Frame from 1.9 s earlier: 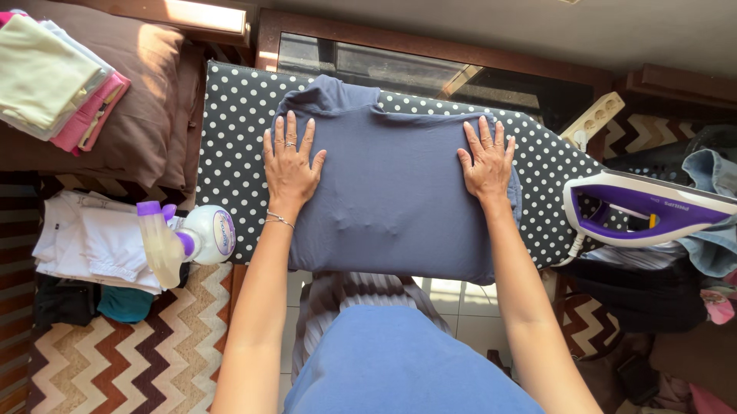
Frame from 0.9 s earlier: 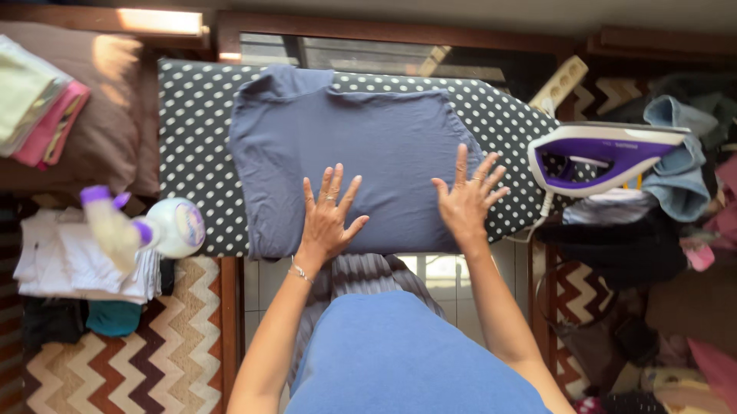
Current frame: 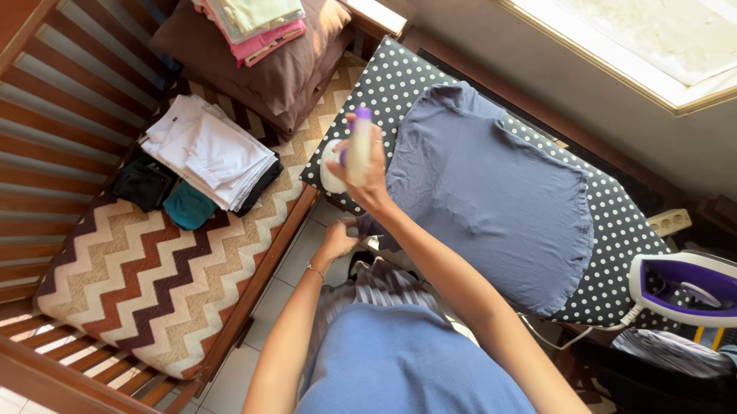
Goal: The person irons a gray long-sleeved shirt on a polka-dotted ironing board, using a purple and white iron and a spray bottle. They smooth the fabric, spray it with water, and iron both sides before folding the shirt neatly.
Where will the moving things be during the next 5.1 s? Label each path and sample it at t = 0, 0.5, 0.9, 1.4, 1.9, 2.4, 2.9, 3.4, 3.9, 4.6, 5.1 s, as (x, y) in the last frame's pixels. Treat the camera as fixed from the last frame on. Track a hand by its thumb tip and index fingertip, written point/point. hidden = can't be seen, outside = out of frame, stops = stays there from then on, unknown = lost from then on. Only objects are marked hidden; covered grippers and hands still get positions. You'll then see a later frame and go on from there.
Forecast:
gray long-sleeved shirt: (486, 201) (480, 205) (472, 209) (472, 220) (486, 214) (486, 214) (486, 214) (486, 214) (483, 208) (470, 207) (477, 202)
purple and white iron: (689, 290) (689, 290) (689, 290) (689, 290) (689, 290) (689, 290) (689, 290) (693, 324) (548, 263) (557, 216) (570, 231)
spray bottle with purple nozzle: (349, 158) (491, 271) (562, 378) (528, 327) (395, 203) (355, 144) (352, 151) stops
left hand: (364, 236)/(362, 219) (353, 232)/(353, 236) (343, 231)/(344, 241) (342, 230)/(338, 244) (333, 233)/(331, 235) (333, 214)/(330, 217) (446, 234)/(438, 232) (524, 260)/(517, 256) (490, 153)/(503, 150) (492, 137)/(492, 127) (522, 193)/(532, 168)
right hand: (329, 159)/(351, 114) (494, 252)/(477, 233) (548, 342)/(544, 326) (518, 291)/(519, 279) (368, 203)/(384, 161) (331, 155)/(355, 107) (590, 292)/(620, 302) (671, 329)/(696, 338) (562, 253)/(574, 253) (589, 196)/(590, 198) (598, 217)/(603, 218)

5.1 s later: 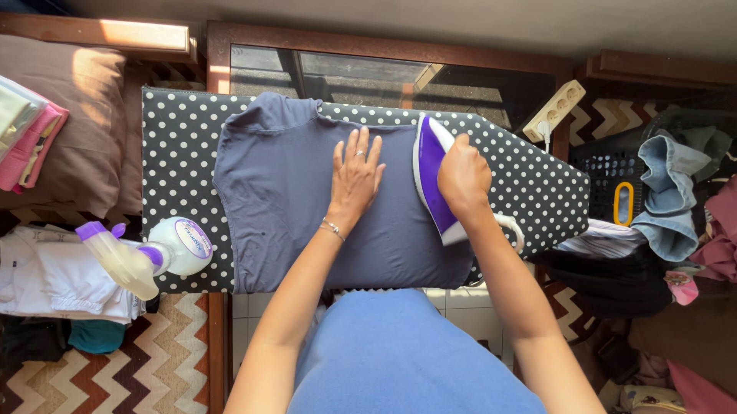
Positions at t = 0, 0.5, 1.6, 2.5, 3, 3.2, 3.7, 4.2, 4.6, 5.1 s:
gray long-sleeved shirt: (346, 201) (346, 201) (343, 211) (340, 216) (335, 214) (331, 215) (329, 223) (327, 224) (327, 224) (321, 229)
purple and white iron: (442, 178) (457, 226) (356, 146) (263, 167) (245, 169) (233, 169) (243, 179) (318, 188) (296, 228) (259, 229)
left hand: (382, 166)/(377, 138) (378, 176)/(363, 138) (220, 164)/(215, 175) (214, 167)/(214, 182) (211, 182)/(210, 187) (213, 189)/(210, 194) (213, 192)/(208, 199) (238, 243)/(214, 226) (238, 256)/(223, 251) (237, 271)/(223, 273)
right hand: (457, 156)/(462, 152) (474, 214)/(476, 213) (359, 127)/(356, 127) (275, 141)/(271, 140) (254, 139)/(256, 140) (243, 138)/(242, 137) (252, 151)/(250, 150) (332, 156)/(328, 148) (310, 200)/(305, 194) (276, 200)/(272, 199)

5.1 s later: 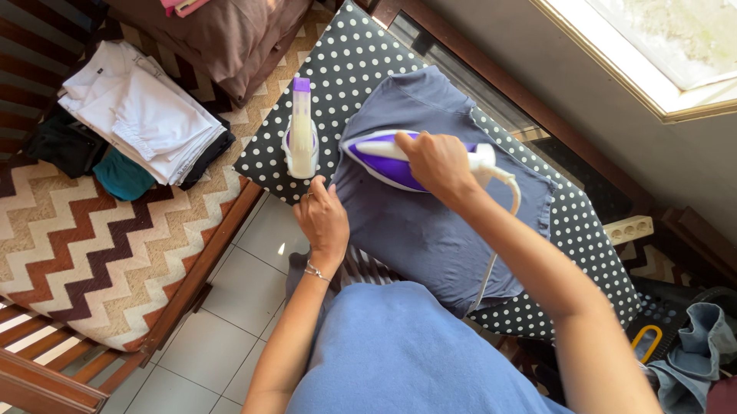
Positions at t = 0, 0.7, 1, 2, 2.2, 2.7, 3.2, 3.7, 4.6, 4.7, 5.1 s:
gray long-sleeved shirt: (438, 198) (428, 207) (421, 201) (430, 182) (430, 182) (430, 182) (430, 182) (433, 187) (530, 220) stops
purple and white iron: (409, 161) (371, 159) (381, 146) (437, 199) (451, 230) (464, 239) (486, 232) (534, 221) (503, 259) (508, 273) (608, 269)
left hand: (334, 186)/(324, 180) (287, 201)/(288, 197) (296, 220)/(296, 219) (352, 187)/(356, 164) (368, 185)/(367, 152) (368, 185)/(370, 153) (403, 179)/(401, 149) (490, 311)/(484, 292) (433, 208)/(435, 200) (439, 198)/(439, 178) (484, 232)/(492, 203)
right hand: (415, 150)/(411, 147) (358, 177)/(363, 178) (366, 153)/(370, 158) (450, 189)/(450, 182) (459, 226)/(456, 223) (471, 233)/(467, 233) (496, 223)/(492, 222) (542, 210)/(538, 210) (505, 252)/(503, 252) (505, 266)/(504, 267) (629, 283)/(640, 281)

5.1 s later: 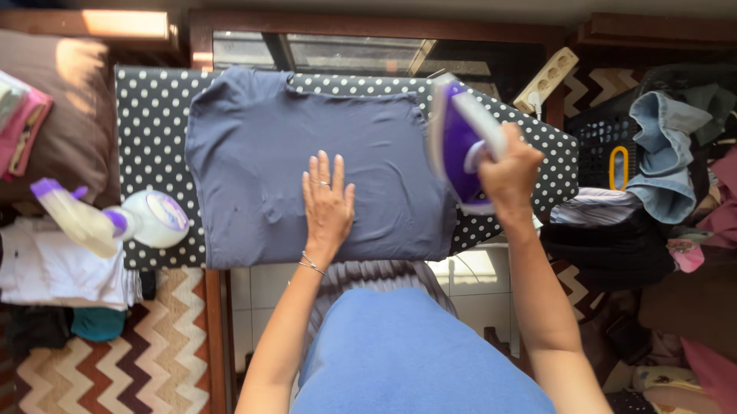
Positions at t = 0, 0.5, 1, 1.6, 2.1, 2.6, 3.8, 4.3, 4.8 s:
gray long-sleeved shirt: (320, 175) (320, 175) (320, 175) (301, 138) (306, 138) (306, 164) stops
purple and white iron: (466, 144) (528, 165) (521, 162) stops
left hand: (352, 185)/(337, 156) (428, 188)/(427, 156) (291, 186)/(261, 156) (253, 114)/(225, 80) (257, 83)/(220, 45) (340, 218)/(342, 177) (398, 174)/(401, 147) (411, 171)/(420, 138) (434, 178)/(462, 150)
right hand: (489, 144)/(496, 135) (531, 174)/(561, 173) (404, 195)/(406, 171) (366, 124)/(375, 93) (378, 92)/(383, 67) (409, 176)/(421, 153) (459, 212)/(462, 203) (410, 177)/(419, 172) (449, 195)/(454, 177)

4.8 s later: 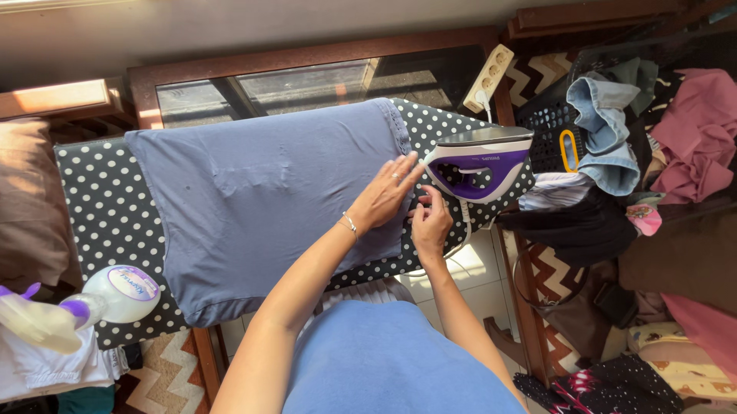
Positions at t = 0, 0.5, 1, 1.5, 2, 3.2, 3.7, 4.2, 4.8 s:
purple and white iron: (479, 164) (478, 169) (377, 169) (359, 162) (401, 162) (294, 204) (225, 250) (237, 258) (241, 277)
left hand: (403, 194)/(423, 163) (411, 207)/(412, 177) (307, 221)/(268, 190) (292, 210)/(259, 182) (304, 194)/(277, 163) (209, 272)/(175, 267) (187, 300)/(176, 309) (176, 309)/(173, 312) (167, 310)/(166, 313)
right hand: (421, 207)/(422, 189) (462, 197)/(489, 191) (383, 157)/(393, 143) (368, 135)/(373, 131) (415, 138)/(421, 136) (296, 202)/(281, 186) (220, 244)/(225, 229) (238, 243)/(237, 236) (245, 263)/(237, 255)

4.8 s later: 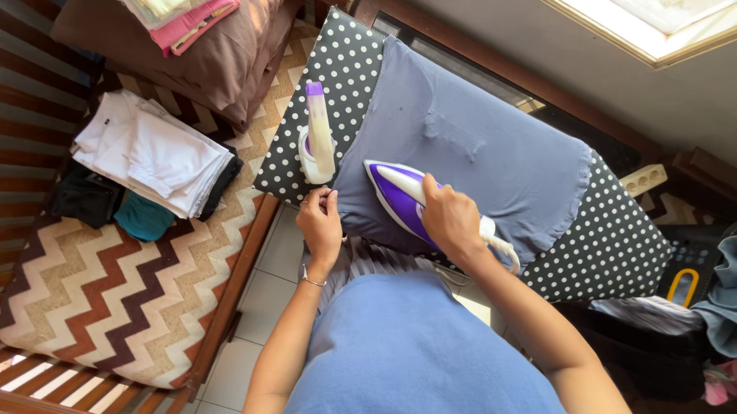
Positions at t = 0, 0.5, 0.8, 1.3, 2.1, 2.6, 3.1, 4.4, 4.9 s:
purple and white iron: (420, 207) (406, 202) (405, 207) (426, 216) (515, 185) (501, 233) (507, 242) (567, 246) (573, 240)
left hand: (335, 190)/(329, 191) (334, 190)/(329, 190) (322, 202)/(315, 196) (325, 204)/(324, 201) (409, 186)/(412, 163) (416, 204)/(422, 168) (416, 202)/(420, 168) (479, 224)/(487, 185) (479, 223)/(486, 185)
right hand: (430, 199)/(431, 187) (410, 199)/(416, 188) (411, 200)/(406, 198) (434, 209)/(431, 209) (522, 184)/(515, 168) (500, 232)/(495, 231) (513, 242)/(504, 242) (598, 249)/(602, 251) (587, 237)/(597, 236)

